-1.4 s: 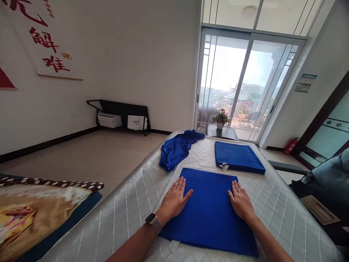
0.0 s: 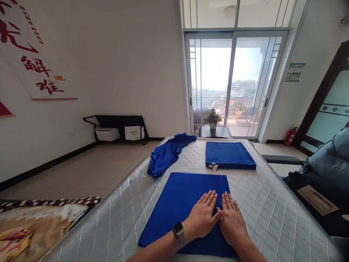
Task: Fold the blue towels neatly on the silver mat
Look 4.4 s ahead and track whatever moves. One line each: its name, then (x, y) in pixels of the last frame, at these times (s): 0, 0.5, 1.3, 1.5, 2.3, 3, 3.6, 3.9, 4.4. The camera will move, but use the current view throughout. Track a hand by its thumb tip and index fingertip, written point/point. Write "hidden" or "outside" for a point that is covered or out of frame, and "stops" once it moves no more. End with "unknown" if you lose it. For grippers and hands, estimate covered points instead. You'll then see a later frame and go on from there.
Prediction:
left hand: (221, 212)/(219, 194) (176, 210)/(174, 192) (174, 210)/(172, 193) (174, 210)/(171, 193) (216, 254)/(220, 219) (164, 242)/(165, 216) (166, 243)/(163, 217) (165, 245)/(163, 216) (223, 217)/(222, 195)
right hand: (219, 209)/(222, 196) (217, 208)/(223, 195) (217, 209)/(222, 195) (218, 220)/(224, 204) (220, 225)/(224, 208) (221, 224)/(225, 207) (217, 213)/(221, 198) (216, 201)/(221, 189) (220, 207)/(218, 193)

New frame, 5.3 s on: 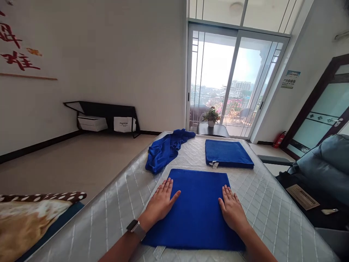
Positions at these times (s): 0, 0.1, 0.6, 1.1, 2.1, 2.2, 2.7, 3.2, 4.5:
right hand: (219, 199)/(222, 188) (219, 199)/(222, 188) (219, 191)/(221, 181) (219, 185)/(223, 176) (220, 184)/(223, 176) (220, 184)/(223, 176) (220, 184)/(223, 176) (217, 182)/(220, 174) (219, 183)/(220, 175)

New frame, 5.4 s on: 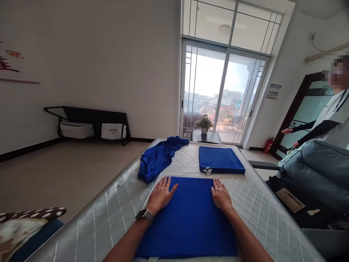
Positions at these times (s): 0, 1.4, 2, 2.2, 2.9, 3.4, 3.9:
left hand: (176, 186)/(169, 178) (208, 201)/(205, 186) (185, 198)/(180, 186) (174, 199)/(168, 187) (174, 198)/(167, 187) (183, 200)/(177, 188) (213, 229)/(212, 207)
right hand: (212, 188)/(214, 180) (214, 198)/(215, 188) (213, 197)/(215, 188) (212, 198)/(215, 188) (212, 210)/(216, 197) (211, 217)/(217, 204) (213, 220)/(217, 204)

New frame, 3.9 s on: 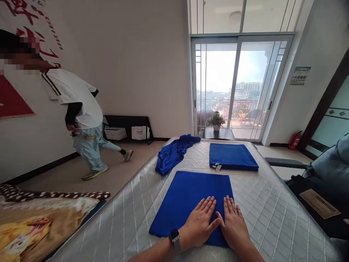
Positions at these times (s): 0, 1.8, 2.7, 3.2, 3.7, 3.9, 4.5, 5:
blue towel: (199, 204) (198, 205) (221, 166) (231, 150) (231, 153) stops
right hand: (219, 215)/(224, 200) (246, 232)/(237, 227) unknown

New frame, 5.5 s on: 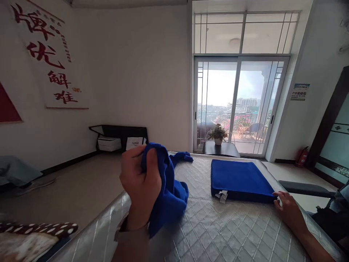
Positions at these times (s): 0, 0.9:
left hand: (152, 150)/(147, 148) outside
right hand: (276, 201)/(273, 195) outside

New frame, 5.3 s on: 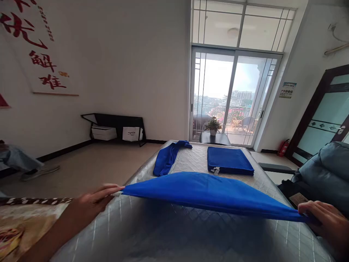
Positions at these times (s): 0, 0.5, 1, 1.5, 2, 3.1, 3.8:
blue towel: (210, 192) (205, 219) (205, 221) (205, 221) (204, 219) (192, 218) (192, 218)
left hand: (115, 195)/(125, 191) (114, 247)/(125, 245) (155, 188)/(160, 187) (163, 184)/(165, 178) (158, 187)/(160, 180) (163, 189)/(164, 181) (160, 189)/(162, 181)

